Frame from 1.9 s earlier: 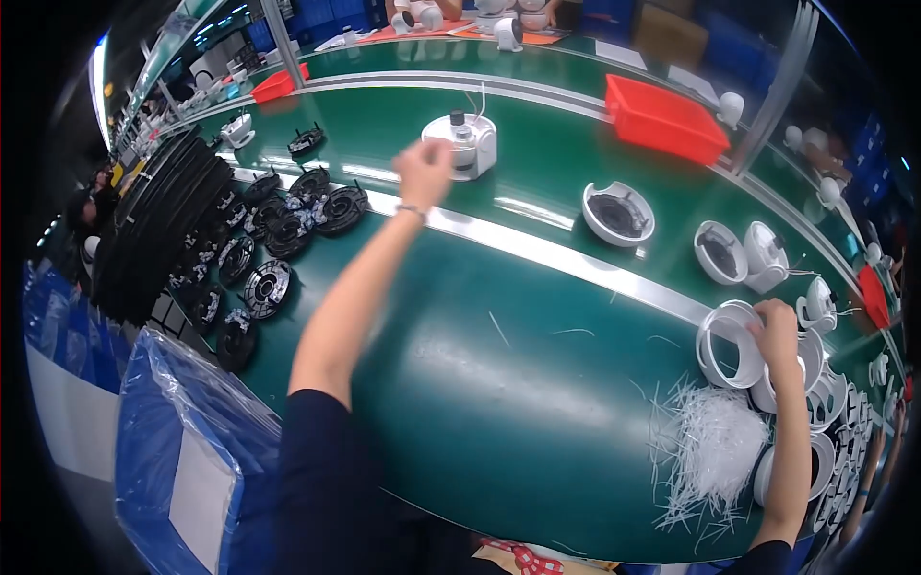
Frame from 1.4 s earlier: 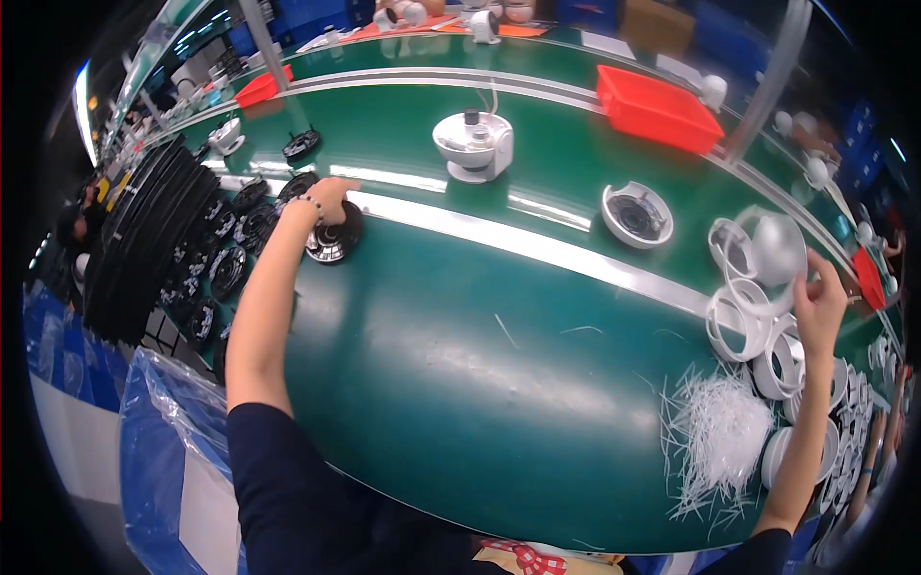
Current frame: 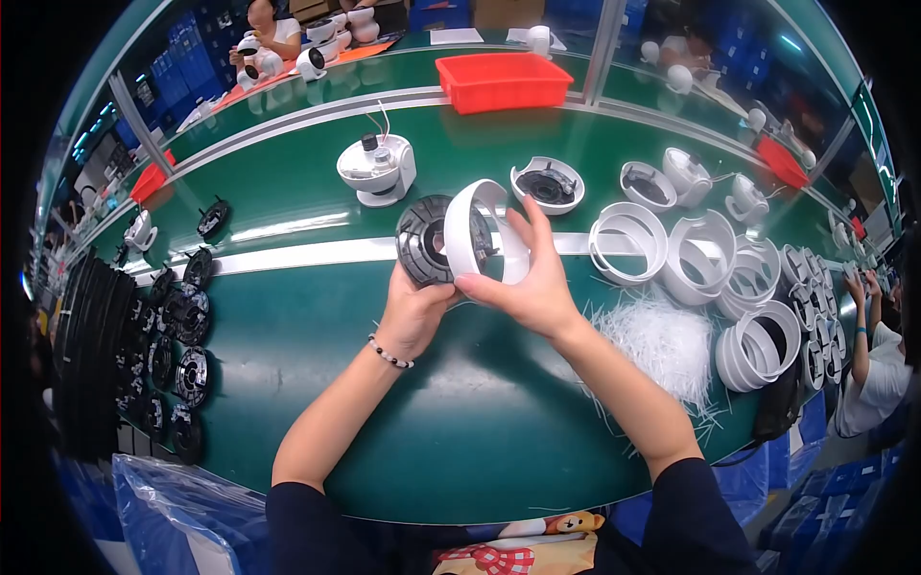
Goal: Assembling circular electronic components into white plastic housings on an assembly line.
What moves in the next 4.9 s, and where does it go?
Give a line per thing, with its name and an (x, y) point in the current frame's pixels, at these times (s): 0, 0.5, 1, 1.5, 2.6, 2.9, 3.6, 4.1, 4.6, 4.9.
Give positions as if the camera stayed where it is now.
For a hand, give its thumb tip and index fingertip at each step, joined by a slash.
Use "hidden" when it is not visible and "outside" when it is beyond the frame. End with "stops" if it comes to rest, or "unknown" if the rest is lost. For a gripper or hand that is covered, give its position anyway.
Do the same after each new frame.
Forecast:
black round electronic module: (430, 240) (441, 259) (403, 264) (362, 266) (279, 253) (278, 230) (279, 237) (305, 205) (290, 182) (290, 182)
white plastic housing ring: (486, 237) (442, 252) (389, 257) (348, 258) (260, 248) (270, 225) (276, 239) (305, 204) (292, 183) (292, 183)
black round electronic module: (213, 218) (213, 218) (213, 218) (213, 218) (213, 218) (213, 218) (213, 218) (213, 218) (220, 208) (251, 208)
white plastic housing ring: (629, 239) (629, 239) (629, 239) (629, 239) (629, 239) (629, 239) (629, 239) (629, 239) (529, 246) (477, 204)
left hand: (453, 284)/(444, 235) (374, 252)/(448, 234) (377, 239)/(432, 226) (350, 234)/(413, 222) (308, 253)/(361, 239) (280, 272)/(326, 240) (270, 227)/(284, 257) (311, 192)/(319, 211) (272, 173)/(272, 178) (255, 208)/(248, 190)
right hand: (466, 284)/(530, 198) (470, 330)/(467, 181) (429, 343)/(463, 190) (413, 333)/(451, 178) (336, 333)/(395, 213) (302, 318)/(360, 209) (348, 207)/(363, 250) (434, 211)/(461, 171) (565, 213)/(562, 201) (522, 188)/(518, 174)

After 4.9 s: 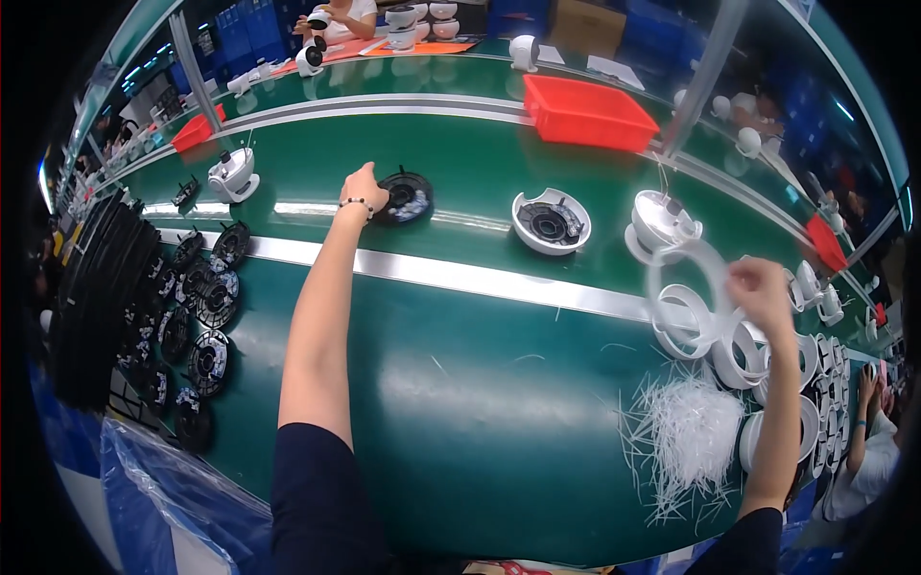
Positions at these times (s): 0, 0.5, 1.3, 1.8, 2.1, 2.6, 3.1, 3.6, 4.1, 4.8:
black round electronic module: (403, 198) (438, 231) (528, 348) (518, 352) (517, 355) (514, 346) (524, 350) (512, 350) (498, 213) (564, 221)
white plastic housing ring: (691, 292) (535, 384) (542, 356) (531, 354) (527, 358) (541, 343) (521, 345) (507, 354) (500, 213) (565, 221)
white plastic housing ring: (682, 322) (682, 322) (682, 322) (682, 322) (682, 322) (682, 322) (682, 322) (682, 322) (682, 322) (538, 342)
left hand: (387, 190)/(376, 165) (426, 243)/(414, 229) (460, 280)/(540, 295) (491, 290)/(548, 303) (498, 295)/(550, 308) (502, 296)/(551, 307) (494, 294)/(558, 309) (499, 320)/(557, 321) (471, 193)/(484, 193) (254, 243)/(246, 231)
right hand: (730, 293)/(727, 277) (535, 422)/(560, 314) (533, 418)/(582, 277) (530, 425)/(572, 285) (530, 429)/(561, 297) (540, 422)/(582, 288) (512, 415)/(574, 297) (512, 421)/(580, 310) (605, 315)/(630, 287) (556, 399)/(565, 395)

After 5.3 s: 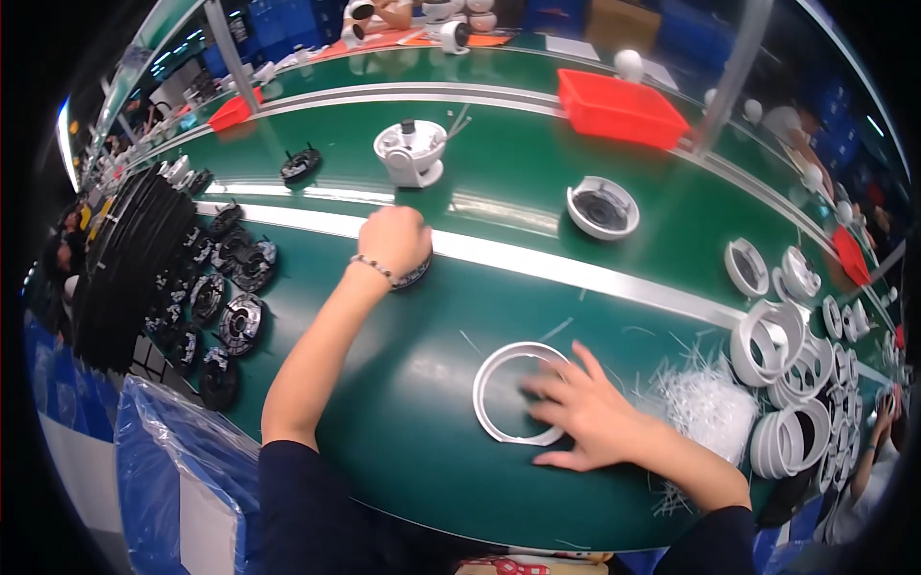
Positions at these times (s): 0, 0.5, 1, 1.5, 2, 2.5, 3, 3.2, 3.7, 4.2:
black round electronic module: (407, 260) (453, 274) (487, 276) (500, 283) (572, 287) (590, 310) (594, 320) (587, 317) (585, 297) (602, 323)
white plastic housing ring: (525, 392) (530, 400) (542, 387) (560, 413) (594, 292) (587, 305) (576, 312) (570, 311) (566, 297) (592, 335)
left hand: (425, 236)/(410, 222) (435, 256)/(424, 241) (460, 261)/(457, 252) (475, 270)/(470, 263) (530, 268)/(535, 269) (535, 301)/(566, 285) (516, 249)/(584, 273) (514, 246)/(579, 274) (526, 257)/(568, 254) (565, 288)/(561, 283)
right hand: (546, 455)/(543, 407) (550, 454)/(541, 349) (524, 466)/(552, 436) (552, 448)/(548, 350) (563, 324)/(624, 246) (542, 346)/(616, 249) (538, 357)/(611, 254) (536, 360)/(599, 249) (517, 344)/(593, 243) (602, 273)/(606, 290)

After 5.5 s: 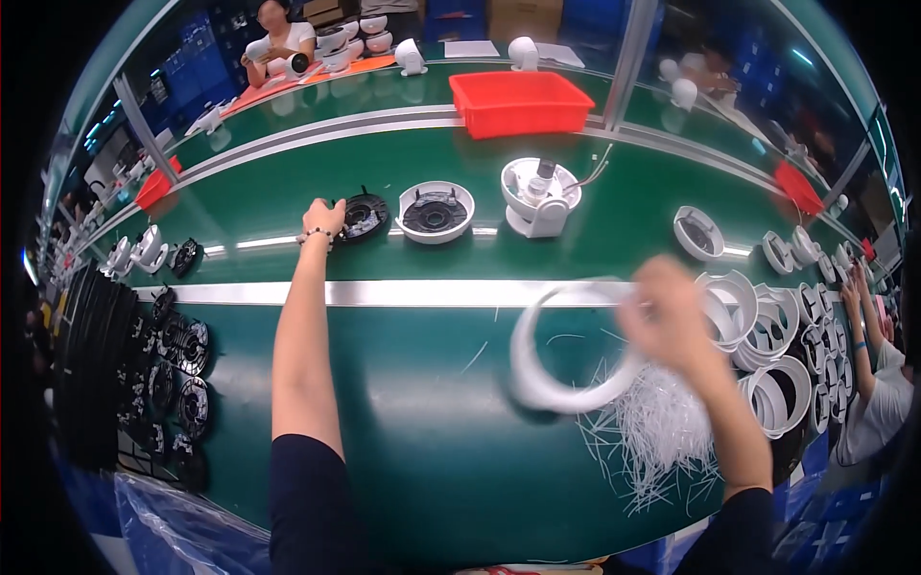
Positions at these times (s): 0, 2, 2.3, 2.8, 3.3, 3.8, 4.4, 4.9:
black round electronic module: (360, 218) (358, 339) (342, 349) (322, 353) (312, 354) (286, 354) (270, 346) (242, 349)
white plastic housing ring: (578, 345) (351, 345) (336, 351) (322, 355) (304, 362) (297, 348) (270, 349) (255, 345)
left hand: (343, 201)/(325, 201) (300, 296)/(367, 285) (295, 298)/(360, 291) (277, 307)/(343, 303) (259, 313)/(324, 300) (232, 312)/(305, 295) (228, 307)/(288, 297) (214, 301)/(283, 297)
right hand: (633, 308)/(644, 307) (357, 395)/(382, 266) (344, 407)/(378, 268) (329, 414)/(352, 283) (322, 422)/(319, 294) (288, 399)/(347, 277) (264, 405)/(313, 285) (262, 397)/(278, 281)

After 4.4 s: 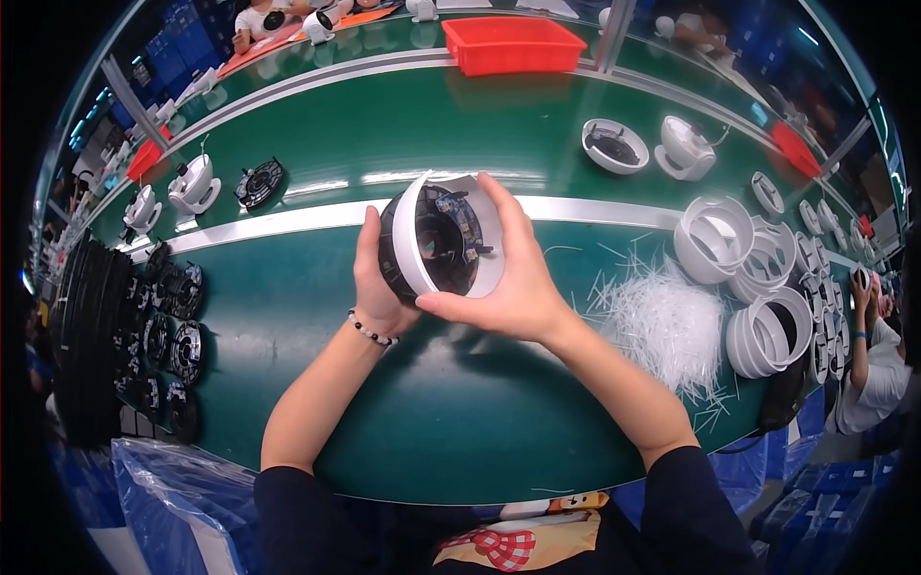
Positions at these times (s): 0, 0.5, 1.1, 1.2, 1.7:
black round electronic module: (432, 243) (416, 243) (370, 224) (375, 222) (381, 144)
white plastic housing ring: (449, 240) (416, 242) (369, 224) (373, 224) (383, 143)
left hand: (366, 206)/(441, 196) (341, 202)/(432, 196) (325, 204)/(386, 182) (335, 207)/(393, 178) (350, 123)/(364, 121)
right hand: (430, 306)/(489, 180) (409, 305)/(454, 173) (371, 287)/(406, 156) (369, 282)/(416, 161) (616, 166)/(633, 146)

